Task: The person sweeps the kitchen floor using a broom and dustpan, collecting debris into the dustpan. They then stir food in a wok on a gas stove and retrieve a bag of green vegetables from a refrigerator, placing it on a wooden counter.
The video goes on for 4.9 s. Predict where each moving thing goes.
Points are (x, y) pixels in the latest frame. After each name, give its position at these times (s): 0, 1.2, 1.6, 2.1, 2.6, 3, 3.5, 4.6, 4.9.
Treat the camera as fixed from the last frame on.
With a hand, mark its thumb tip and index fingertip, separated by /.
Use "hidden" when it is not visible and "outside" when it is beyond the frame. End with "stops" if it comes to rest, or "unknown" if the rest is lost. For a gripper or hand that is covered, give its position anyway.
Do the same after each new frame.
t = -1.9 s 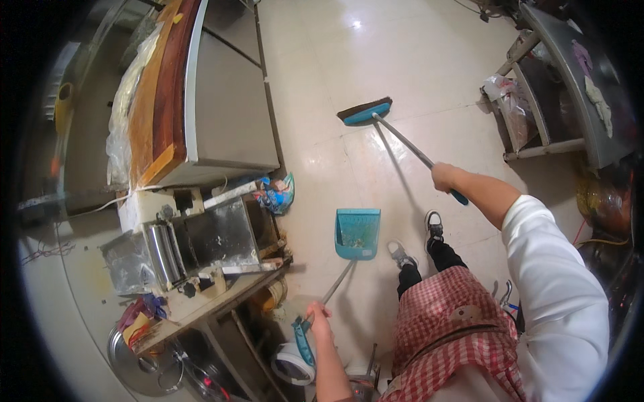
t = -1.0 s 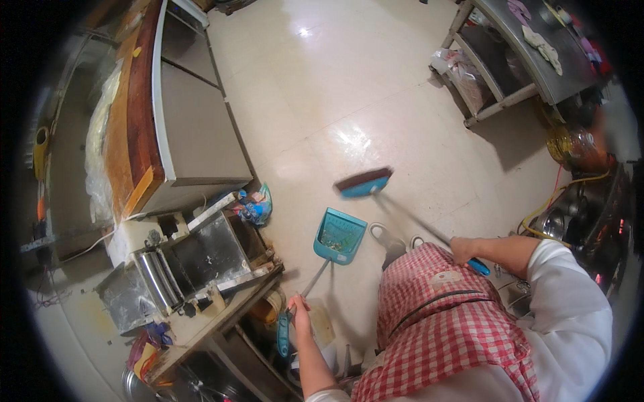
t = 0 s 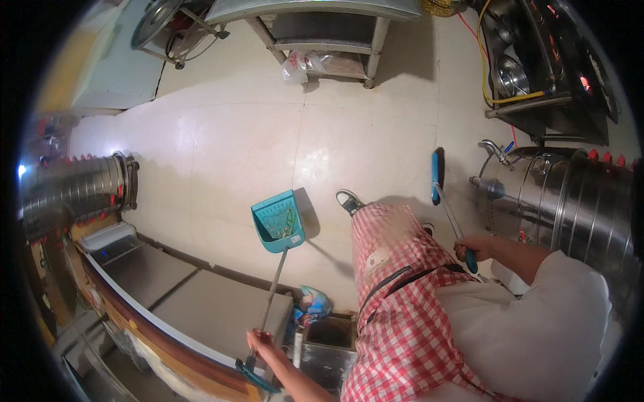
blue broom with metal handle: (438, 179) (409, 186) (399, 170) (388, 163) (289, 127) (363, 139) (259, 115) (225, 131) (181, 109)
teal long-handled dustpan: (279, 223) (246, 194) (258, 215) (282, 238) (255, 202) (244, 211) (263, 250) (191, 185) (182, 162)
left hand: (247, 332)/(255, 333) (177, 274)/(185, 278) (208, 302)/(217, 306) (219, 311)/(227, 316) (195, 301)/(204, 303) (218, 342)/(226, 342) (215, 332)/(224, 335) (173, 251)/(177, 252) (160, 212)/(165, 214)
right hand: (455, 246)/(461, 247) (483, 269)/(491, 272) (498, 231)/(507, 232) (496, 221)/(505, 221) (387, 160)/(392, 159) (479, 173)/(484, 170) (362, 142)/(367, 141) (303, 144)/(317, 138) (251, 96)/(264, 95)

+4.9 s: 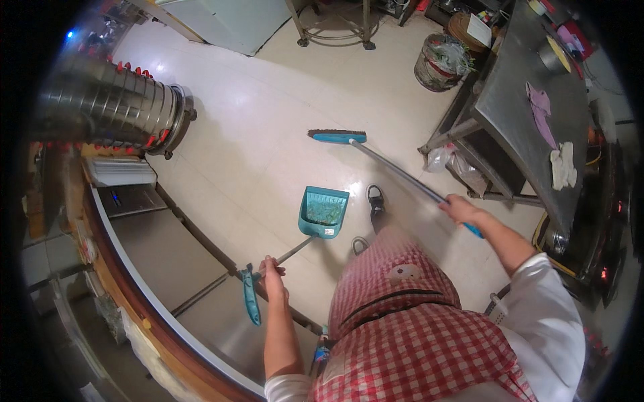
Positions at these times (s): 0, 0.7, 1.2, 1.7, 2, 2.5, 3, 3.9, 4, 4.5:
blue broom with metal handle: (339, 138) (330, 139) (383, 110) (317, 148) (336, 160) (275, 154) (280, 282) (353, 41) (347, 41) (229, 89)
teal long-handled dustpan: (323, 213) (319, 147) (310, 171) (287, 187) (286, 219) (283, 233) (291, 281) (239, 117) (235, 110) (219, 102)
left hand: (269, 257)/(276, 262) (280, 160)/(286, 172) (252, 218)/(259, 226) (244, 244)/(251, 251) (246, 273)/(252, 278) (254, 302)/(261, 307) (271, 337)/(275, 339) (176, 187)/(182, 189) (174, 176)/(180, 178) (176, 124)/(181, 128)
right hand: (442, 208)/(447, 211) (442, 186)/(440, 181) (450, 203)/(450, 201) (440, 197)/(443, 195) (434, 219)/(434, 213) (388, 186)/(394, 184) (345, 258)/(350, 255) (380, 85)/(383, 87) (375, 91)/(377, 91) (281, 111)/(285, 114)

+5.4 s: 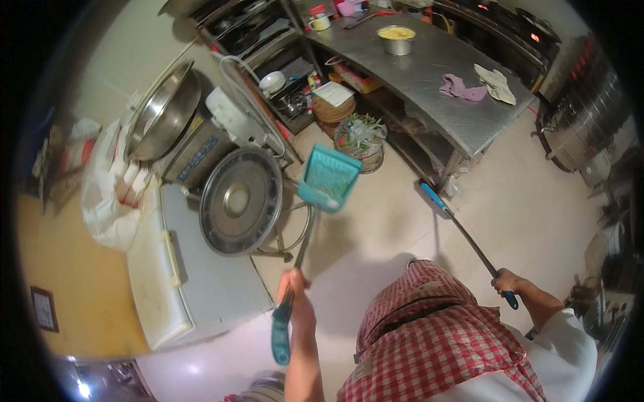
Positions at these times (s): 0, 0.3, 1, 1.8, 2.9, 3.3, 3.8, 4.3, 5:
blue broom with metal handle: (438, 201) (445, 215) (442, 218) (341, 159) (311, 98) (302, 91) (284, 80) (295, 111) (293, 107)
teal long-handled dustpan: (328, 179) (346, 109) (355, 86) (299, 131) (303, 118) (285, 99) (283, 102) (289, 109) (307, 116)
left hand: (296, 274)/(304, 282) (374, 199)/(376, 196) (379, 174)/(375, 175) (304, 132)/(303, 137) (299, 121)/(302, 125) (286, 91)/(290, 95) (283, 99)/(279, 98) (286, 107)/(281, 115) (288, 115)/(290, 119)
right hand: (493, 284)/(496, 286) (499, 299)/(502, 300) (499, 299)/(503, 301) (425, 192)/(430, 196) (319, 97)/(319, 97) (298, 83)/(296, 87) (284, 71)/(282, 81) (297, 72)/(294, 79) (369, 181)/(366, 186)

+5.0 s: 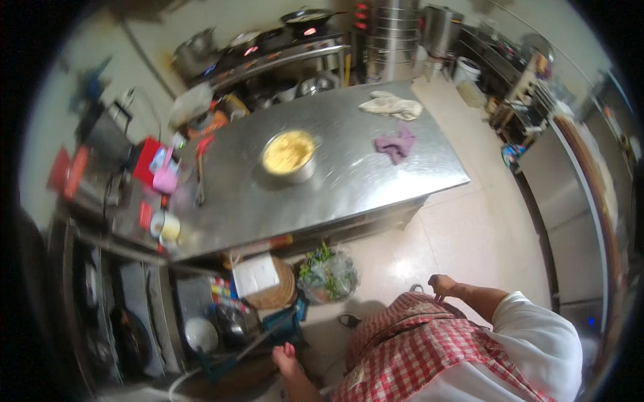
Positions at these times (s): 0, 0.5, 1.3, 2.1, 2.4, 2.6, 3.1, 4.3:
off-white cloth: (391, 106) (391, 106) (392, 109) (522, 170) (532, 190) (532, 187) (550, 178) (574, 253)
left hand: (275, 346)/(279, 345) (391, 271)/(392, 270) (402, 108)/(382, 98) (516, 167)/(510, 165) (536, 178)/(533, 183) (531, 180)/(528, 186) (553, 182)/(549, 188) (602, 212)/(600, 209)
right hand: (431, 285)/(429, 289) (490, 283)/(487, 287) (520, 278)/(517, 283) (531, 165)/(519, 163) (529, 185)/(524, 184) (536, 182)/(532, 182) (551, 173)/(548, 180) (579, 258)/(575, 252)

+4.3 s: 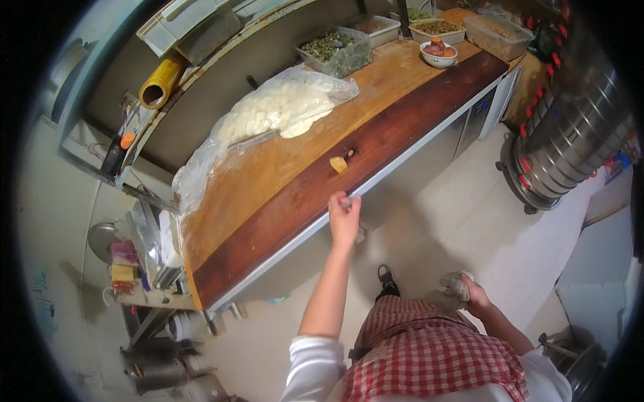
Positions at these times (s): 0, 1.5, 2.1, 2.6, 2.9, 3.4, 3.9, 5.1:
off-white cloth: (456, 287) hidden hidden (297, 313) (312, 370) outside outside outside
small yellow ginger piece: (338, 164) (128, 154) (121, 148) hidden hidden hidden hidden hidden
left hand: (358, 199)/(347, 198) (133, 155)/(128, 160) (152, 169)/(160, 171) (312, 310)/(291, 310) (320, 369)/(308, 371) outside outside outside
right hand: (464, 275)/(450, 279) (398, 200)/(406, 208) (390, 217)/(400, 222) (290, 298)/(299, 313) (301, 320)/(313, 325) outside/(302, 400) outside outside

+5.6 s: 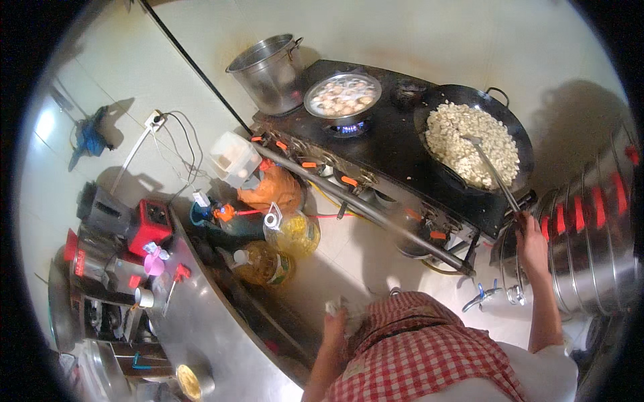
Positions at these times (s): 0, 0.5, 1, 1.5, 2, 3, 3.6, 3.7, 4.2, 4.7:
off-white cloth: (344, 313) (310, 181) (321, 167) (323, 170) (322, 169) (336, 237) (352, 240) (358, 243) (361, 224) (375, 228)
metal spatula with wooden handle: (495, 175) (488, 169) (525, 192) (541, 193) (539, 193) (495, 144) (497, 152) (498, 149) (501, 147) (478, 149)
left hand: (343, 309)/(340, 306) (303, 172)/(305, 175) (316, 163)/(319, 163) (318, 164)/(318, 162) (317, 161)/(316, 159) (332, 230)/(334, 229) (352, 230)/(351, 234) (355, 231)/(357, 234) (362, 218)/(363, 219) (374, 219)/(373, 219)
right hand: (522, 232)/(526, 212) (532, 237)/(537, 215) (554, 251)/(559, 236) (568, 252)/(572, 240) (565, 250)/(570, 241) (548, 222)/(554, 202) (509, 196)/(513, 203) (513, 208)/(520, 206) (554, 252)/(557, 227) (495, 228)/(502, 197)

